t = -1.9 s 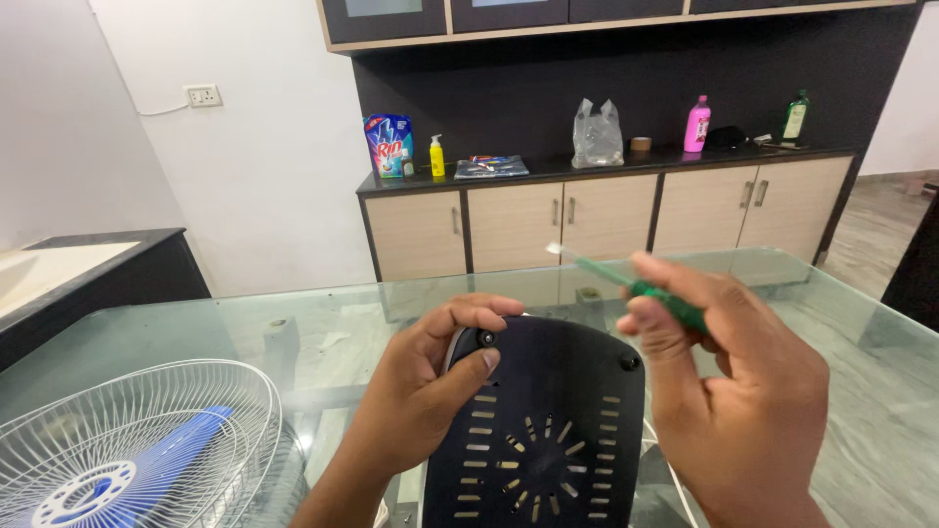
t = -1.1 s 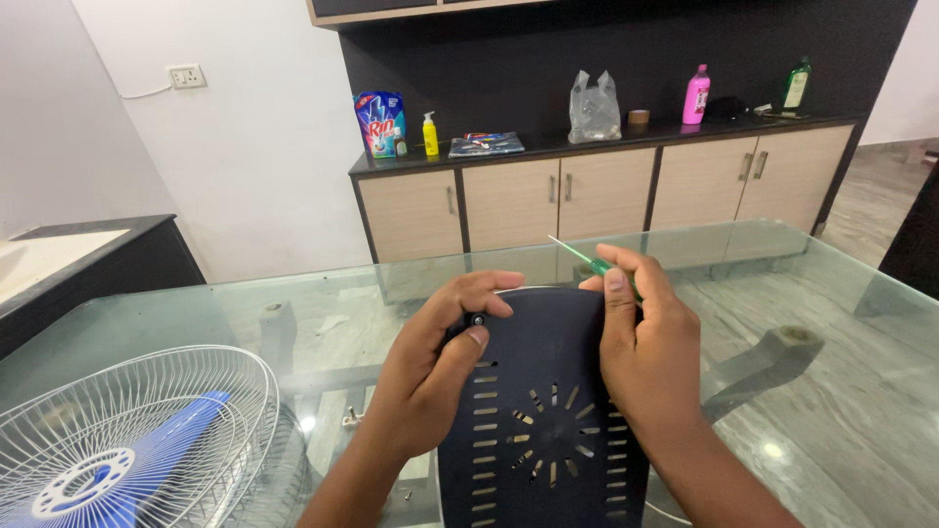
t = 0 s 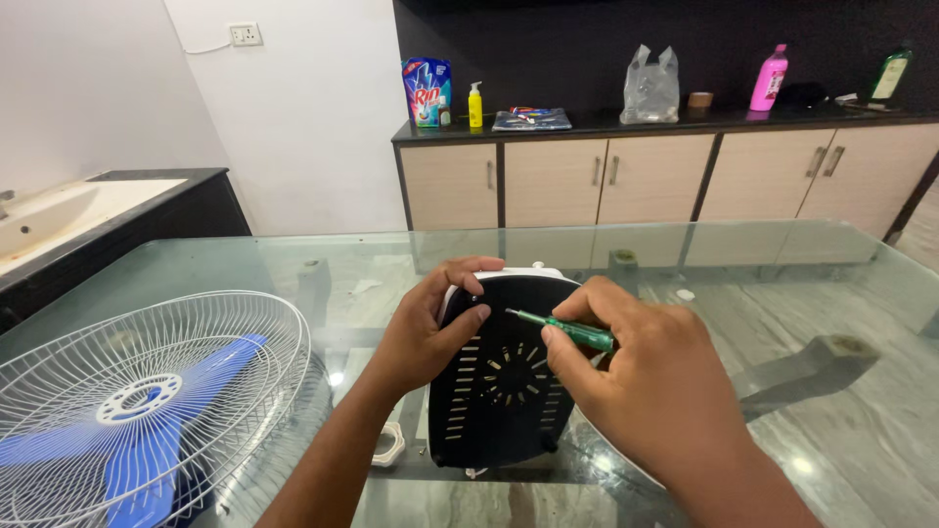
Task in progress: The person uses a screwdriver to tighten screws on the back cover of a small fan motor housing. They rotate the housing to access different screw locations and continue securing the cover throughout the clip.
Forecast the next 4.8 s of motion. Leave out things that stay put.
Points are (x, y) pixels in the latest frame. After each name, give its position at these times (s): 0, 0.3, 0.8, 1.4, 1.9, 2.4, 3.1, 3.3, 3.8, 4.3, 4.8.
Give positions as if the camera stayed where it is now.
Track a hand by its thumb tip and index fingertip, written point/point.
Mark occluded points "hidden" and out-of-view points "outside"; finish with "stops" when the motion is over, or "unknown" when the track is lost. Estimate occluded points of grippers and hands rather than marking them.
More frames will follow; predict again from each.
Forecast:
green screwdriver: (560, 327) (542, 331) (530, 328) (529, 325) (532, 328) (531, 328) (507, 322) (528, 340) (515, 320) (514, 314) (515, 312)
left hand: (484, 313)/(478, 295) (465, 302)/(482, 294) (466, 297)/(492, 296) (471, 296)/(503, 269) (472, 296)/(504, 270) (474, 298)/(504, 271) (470, 304)/(500, 277) (472, 304)/(501, 278) stops
right hand: (552, 338)/(569, 331) (532, 338)/(548, 326) (521, 333)/(526, 318) (518, 329)/(526, 320) (518, 333)/(528, 318) (520, 332)/(530, 318) (512, 354)/(512, 324) (512, 344)/(534, 330) (517, 342)/(524, 318) (517, 335)/(525, 319) (521, 335)/(528, 315)

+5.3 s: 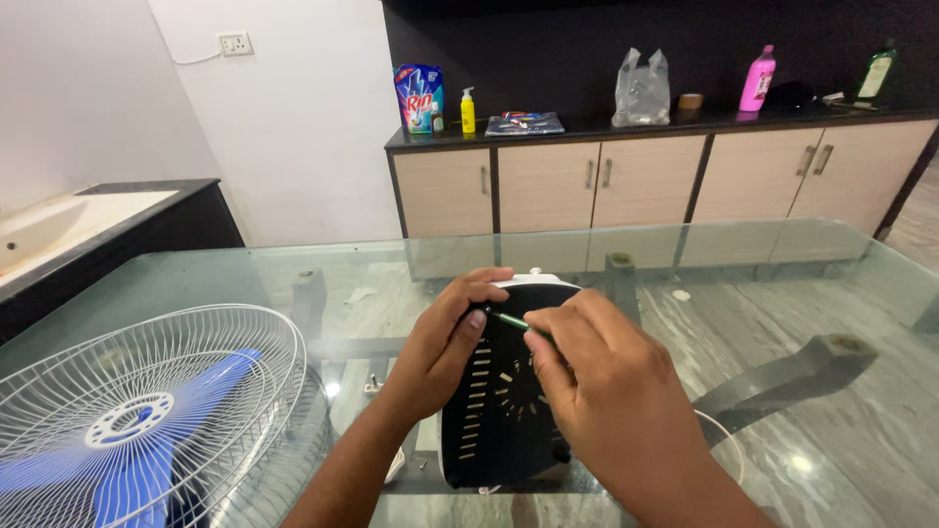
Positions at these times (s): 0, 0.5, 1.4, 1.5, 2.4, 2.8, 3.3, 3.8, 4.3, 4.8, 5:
right hand: (528, 341)/(539, 322) (525, 345)/(541, 321) (531, 343)/(564, 342) (531, 340)/(560, 314) (526, 347)/(550, 341) (535, 351)/(557, 336) (528, 346)/(555, 330) (525, 334)/(561, 350) (525, 346)/(557, 359) (530, 349)/(549, 333) (525, 339)/(551, 348)

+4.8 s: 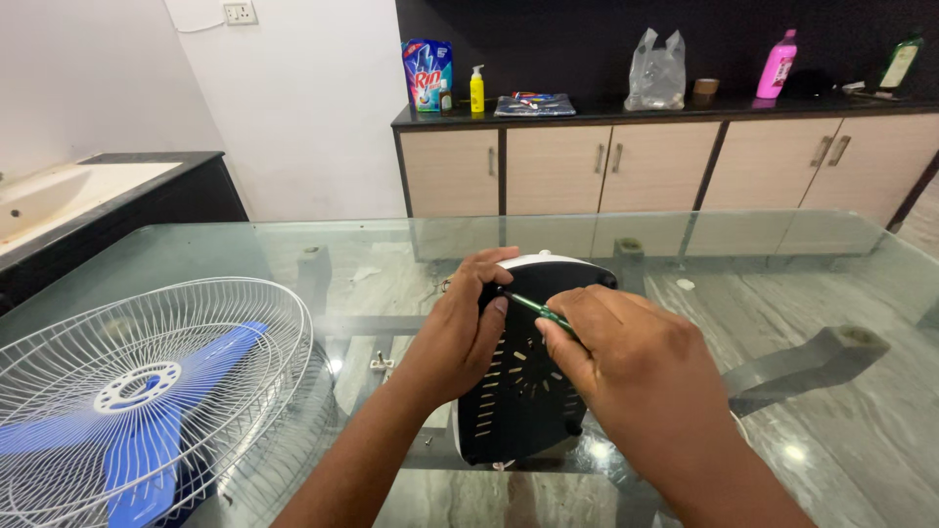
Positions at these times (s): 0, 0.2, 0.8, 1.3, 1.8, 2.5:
green screwdriver: (547, 314) (534, 314) (537, 315) (536, 317) (548, 317) (538, 334)
right hand: (542, 331)/(561, 316) (537, 322)/(562, 331) (544, 319)/(573, 337) (545, 326)/(576, 343) (550, 330)/(563, 315) (533, 345)/(552, 324)

